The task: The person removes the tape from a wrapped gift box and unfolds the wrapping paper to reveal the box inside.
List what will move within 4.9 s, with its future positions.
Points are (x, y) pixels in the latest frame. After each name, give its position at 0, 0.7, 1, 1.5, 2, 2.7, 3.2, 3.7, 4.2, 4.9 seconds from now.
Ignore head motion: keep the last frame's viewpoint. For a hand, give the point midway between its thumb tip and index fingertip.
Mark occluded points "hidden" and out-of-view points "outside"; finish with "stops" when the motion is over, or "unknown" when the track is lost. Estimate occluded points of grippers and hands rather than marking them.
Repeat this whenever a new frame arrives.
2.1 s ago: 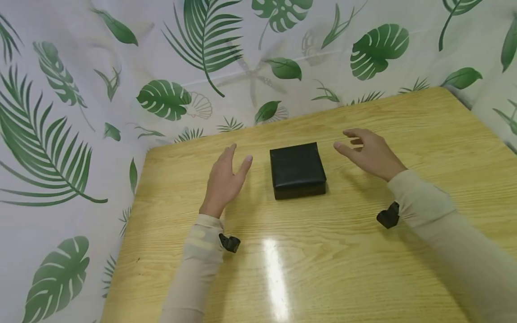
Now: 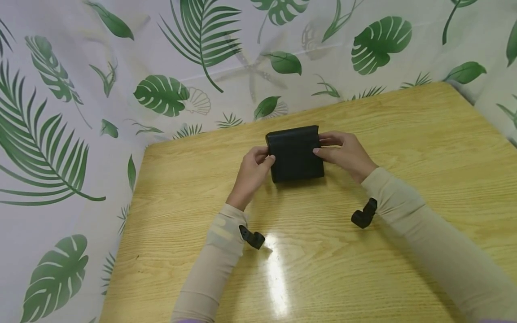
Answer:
gift box wrapped in black paper: (295, 154) (291, 149) (292, 148) (293, 147) (293, 153) (295, 156) (294, 161) (293, 168) stops
left hand: (280, 153) (274, 146) (274, 149) (280, 159) (279, 170) (281, 172) (277, 169) (278, 180) (273, 171) (308, 163)
right hand: (319, 145) (321, 147) (324, 147) (321, 146) (321, 159) (322, 166) (322, 171) (320, 178) (326, 170) (312, 158)

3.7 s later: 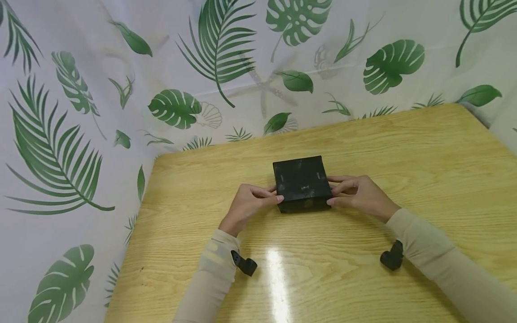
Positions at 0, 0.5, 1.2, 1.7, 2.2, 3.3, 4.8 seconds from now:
left hand: (287, 195) (282, 186) (318, 179) stops
right hand: (330, 195) (336, 187) (322, 174) (321, 175) (321, 175) (321, 177) (323, 174)

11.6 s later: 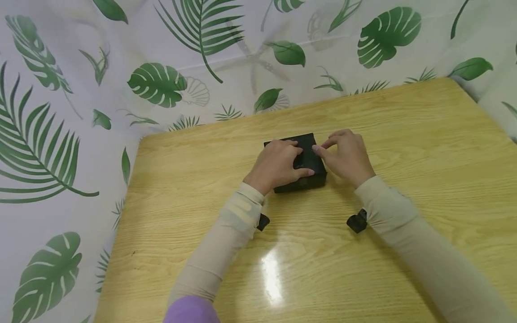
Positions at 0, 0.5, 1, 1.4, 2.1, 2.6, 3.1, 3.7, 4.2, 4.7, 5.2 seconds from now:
right hand: (322, 152) (320, 153) (321, 152) (324, 153) (349, 152) (351, 155) (354, 151) (350, 156) (345, 147) (307, 154) (306, 160)

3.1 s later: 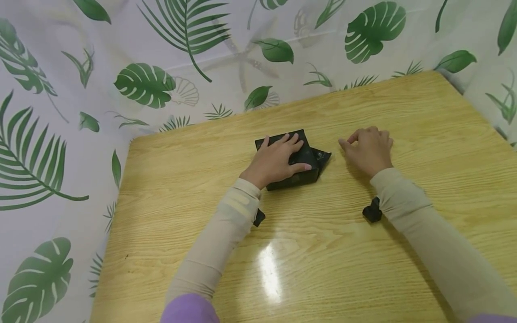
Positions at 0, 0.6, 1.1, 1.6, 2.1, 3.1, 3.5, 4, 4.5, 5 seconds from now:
right hand: (343, 146) (340, 152) (335, 143) (297, 151) (296, 157) stops

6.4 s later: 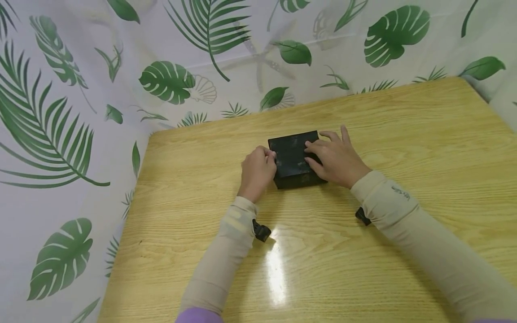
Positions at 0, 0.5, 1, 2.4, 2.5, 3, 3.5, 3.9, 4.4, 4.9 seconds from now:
left hand: (281, 154) (284, 158) (281, 156) (265, 163) (260, 167) (256, 177) (254, 173) (277, 174) (276, 176) (275, 158)
right hand: (310, 155) (309, 156) (309, 155) (311, 154) (311, 154) (310, 155) (310, 156) (311, 157) (313, 157) (322, 147)

